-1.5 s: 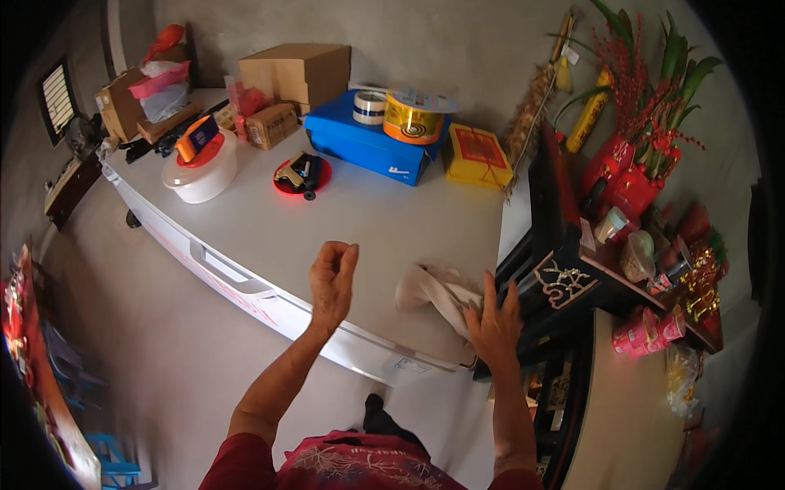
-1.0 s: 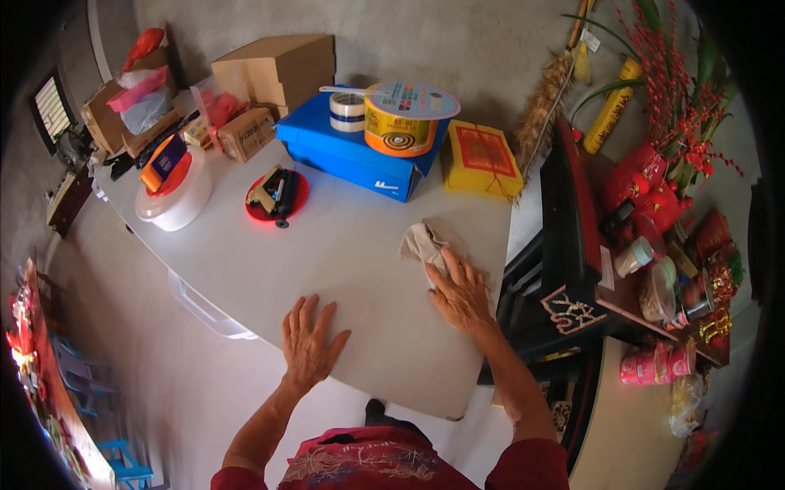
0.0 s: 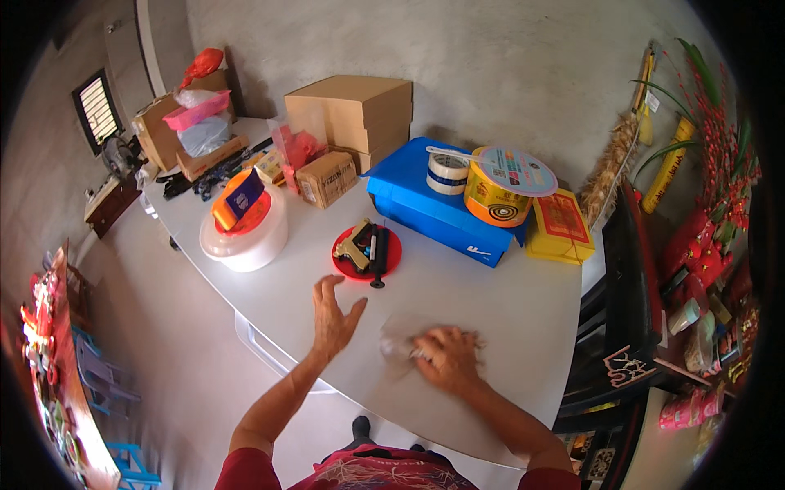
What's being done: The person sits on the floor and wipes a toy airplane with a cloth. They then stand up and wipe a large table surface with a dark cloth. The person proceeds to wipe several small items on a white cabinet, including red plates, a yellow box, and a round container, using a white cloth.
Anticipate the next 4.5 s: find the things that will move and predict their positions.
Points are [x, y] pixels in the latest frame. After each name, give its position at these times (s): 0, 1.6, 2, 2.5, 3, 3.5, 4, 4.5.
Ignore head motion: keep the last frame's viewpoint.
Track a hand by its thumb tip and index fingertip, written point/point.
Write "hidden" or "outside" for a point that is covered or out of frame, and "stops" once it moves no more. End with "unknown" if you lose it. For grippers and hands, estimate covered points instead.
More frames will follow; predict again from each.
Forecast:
white cloth: [415, 343] [430, 333] [430, 332] [444, 326] [449, 328] [476, 312] [487, 335] [504, 334]
red plate with gold character: [367, 254] [367, 254] [367, 254] [367, 254] [366, 290] [389, 284] [466, 324] [494, 373]
bunch of pens and small tools: [365, 250] [366, 268] [324, 235] [322, 245] [314, 244] stops
left hand: [363, 304]/[341, 276] [363, 289]/[362, 259] [320, 251]/[319, 221] [337, 249]/[337, 219] [369, 261]/[367, 258] [373, 253]/[367, 249] [439, 317]/[450, 314] [466, 345]/[482, 334]
right hand: [420, 360]/[419, 342] [434, 355]/[436, 337] [434, 355]/[436, 337] [446, 348]/[450, 331] [454, 342]/[459, 327] [483, 328]/[494, 316] [448, 351]/[456, 337] [485, 347]/[498, 327]

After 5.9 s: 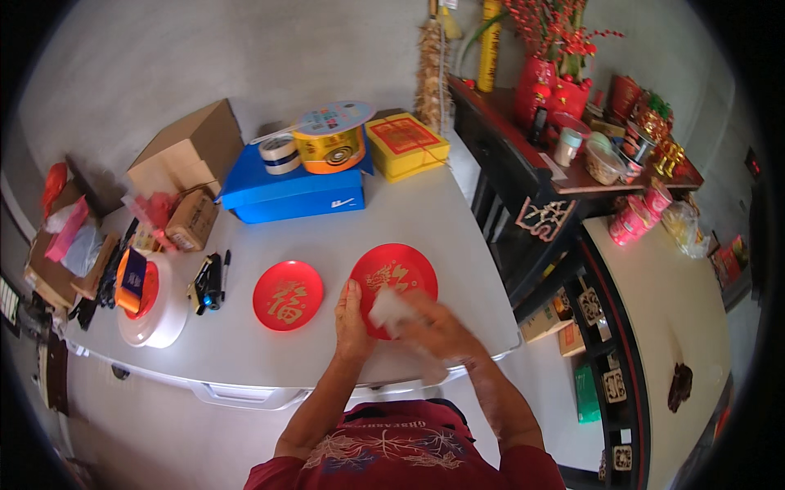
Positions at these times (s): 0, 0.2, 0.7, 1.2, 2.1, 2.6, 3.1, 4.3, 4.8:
white cloth: [399, 316] [421, 233] [380, 295] [409, 242] [443, 311] [529, 329] [591, 343] [565, 318] [489, 331]
red plate with gold character: [394, 288] [392, 289] [387, 285] [401, 282] [423, 276] [501, 276] [607, 283] [627, 272] [627, 272]
left hand: [348, 282]/[367, 273] [344, 283]/[373, 269] [340, 290]/[371, 277] [364, 276]/[376, 264] [378, 267]/[394, 260] [451, 267]/[462, 261] [584, 281]/[584, 281] [449, 250]/[431, 228] [276, 303]/[260, 308]
right hand: [399, 322]/[393, 292] [414, 251]/[423, 223] [383, 328]/[365, 306] [414, 268]/[407, 242] [428, 333]/[419, 315] [537, 314]/[533, 301] [612, 319]/[596, 311] [587, 295]/[566, 285] [503, 307]/[492, 288]

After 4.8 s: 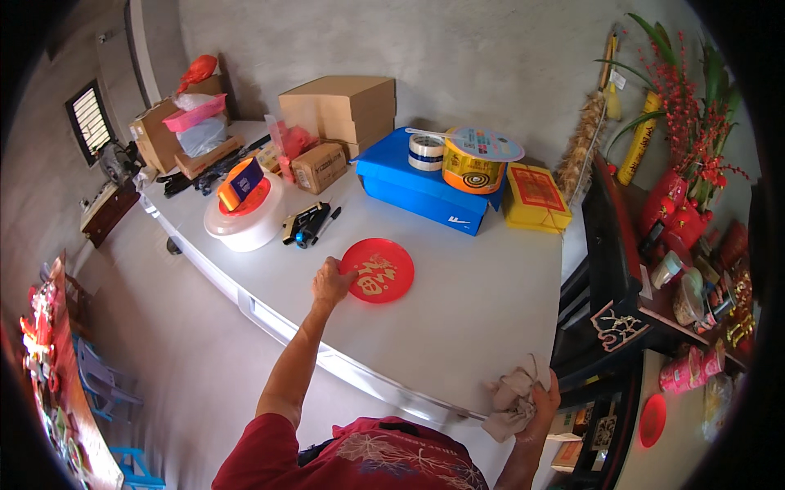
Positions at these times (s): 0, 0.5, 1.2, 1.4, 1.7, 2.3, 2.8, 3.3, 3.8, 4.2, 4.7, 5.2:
white cloth: [515, 398] [448, 313] [462, 319] [449, 332] [478, 296] [454, 365] [459, 309] [462, 369] [452, 307] [483, 309] [453, 297] [517, 328]
red plate with gold character: [377, 271] [471, 319] [470, 326] [471, 331] [456, 333] [467, 334] [467, 338] [463, 336] [472, 338] [456, 338] [466, 345] [458, 338]
left hand: [357, 272]/[341, 268] [439, 317]/[449, 308] [433, 314]/[456, 314] [432, 314]/[462, 327] [446, 319]/[452, 313] [441, 320]/[452, 320] [424, 310]/[456, 311] [435, 316]/[447, 307] [426, 312]/[452, 314] [440, 323]/[448, 309] [440, 321]/[453, 316] [438, 322]/[442, 311]
right hand: [539, 384]/[541, 363] [430, 329]/[442, 301] [448, 341]/[453, 314] [443, 353]/[445, 326] [471, 312]/[476, 292] [446, 382]/[452, 357] [445, 326]/[447, 300] [463, 388]/[454, 371] [437, 320]/[443, 300] [471, 330]/[482, 307] [449, 316]/[454, 295] [509, 339]/[521, 316]

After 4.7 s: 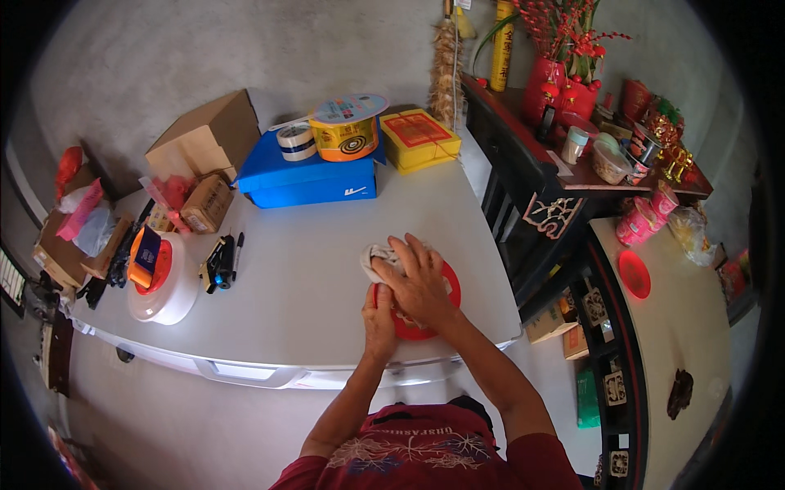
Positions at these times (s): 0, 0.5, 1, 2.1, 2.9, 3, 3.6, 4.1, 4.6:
white cloth: [383, 261] [457, 258] [421, 223] [349, 304] [379, 282] [366, 280] [348, 302] [420, 254] [373, 287]
red plate with gold character: [420, 298] [406, 294] [407, 310] [409, 281] [388, 262] [391, 263] [365, 270] [369, 273] [384, 263]
left hand: [383, 288]/[392, 278] [382, 291]/[381, 279] [396, 300]/[405, 288] [395, 294]/[389, 282] [359, 284]/[373, 272] [353, 287]/[374, 272] [315, 290]/[351, 276] [322, 281]/[351, 260] [346, 283]/[367, 270]
right hand: [389, 280]/[382, 259] [455, 272]/[455, 246] [424, 250]/[423, 218] [347, 323]/[337, 310] [378, 303]/[375, 287] [373, 294]/[369, 278] [353, 324]/[348, 312] [418, 269]/[426, 248] [371, 309]/[364, 295]

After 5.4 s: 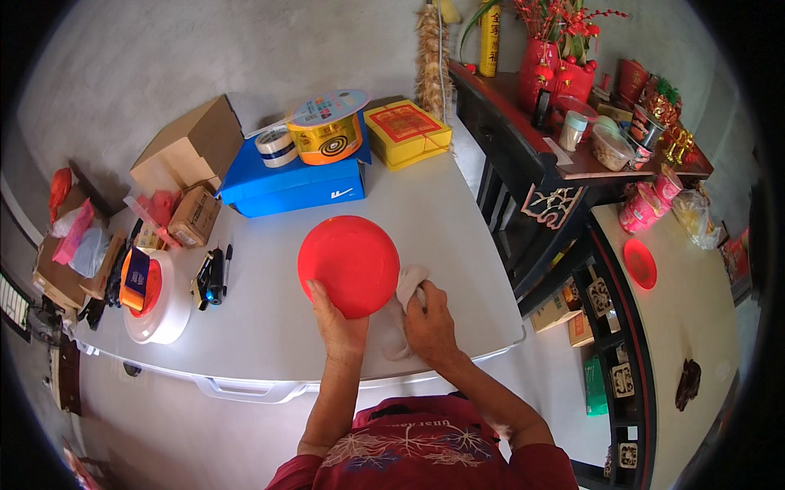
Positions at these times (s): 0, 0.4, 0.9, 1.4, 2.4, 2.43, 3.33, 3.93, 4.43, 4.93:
red plate with gold character: [348, 266] [393, 267] [600, 260] [641, 264] stops
yellow box with red label: [406, 132] [406, 132] [406, 132] [406, 132] [406, 132] [406, 132] [406, 136] [421, 121] [476, 64] [485, 66]
left hand: [309, 280]/[330, 256] [341, 277]/[363, 253] [490, 275]/[495, 267] [525, 273]/[525, 270] [435, 254]/[436, 252] [429, 249]/[430, 247] [405, 153]/[384, 174] [413, 146]/[412, 151] [446, 73]/[448, 82] [459, 53]/[453, 66]
right hand: [407, 312]/[407, 289] [439, 297]/[435, 275] [607, 299]/[608, 289] [637, 283]/[639, 270] [470, 221]/[466, 206] [464, 212]/[461, 200] [444, 134]/[443, 142] [439, 124]/[464, 115] [483, 73]/[518, 80] [480, 91]/[517, 81]

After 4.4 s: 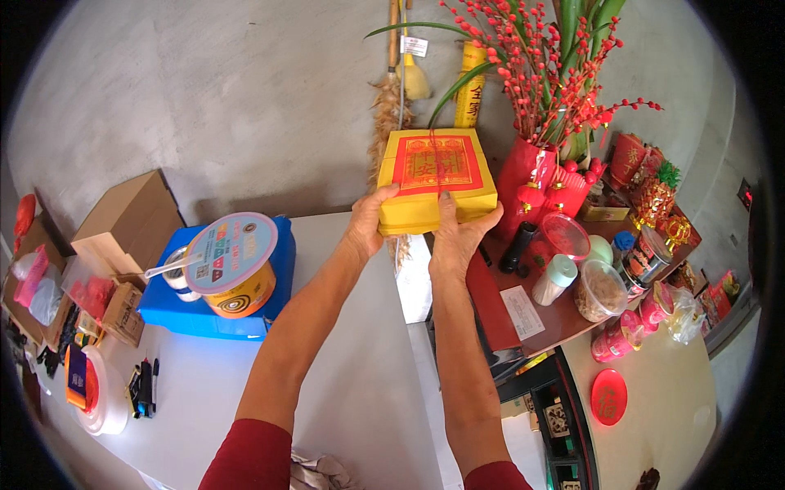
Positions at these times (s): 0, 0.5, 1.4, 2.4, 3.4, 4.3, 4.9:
white cloth: [319, 473] [319, 473] [319, 473] [320, 468] [302, 423] [304, 426] [341, 389]
round printed plastic hand fan: [231, 251] [231, 251] [231, 251] [244, 428] [305, 437] [311, 431] [313, 435]
left hand: [395, 188]/[399, 192] [418, 154]/[410, 165] [190, 301]/[160, 275] [243, 462]/[250, 465] [299, 466]/[304, 472] stops
right hand: [443, 195]/[492, 197] [436, 219]/[490, 199] [280, 249]/[285, 255] [327, 478]/[307, 463] [300, 424]/[286, 421] [303, 431]/[283, 424] [326, 384]/[321, 369]

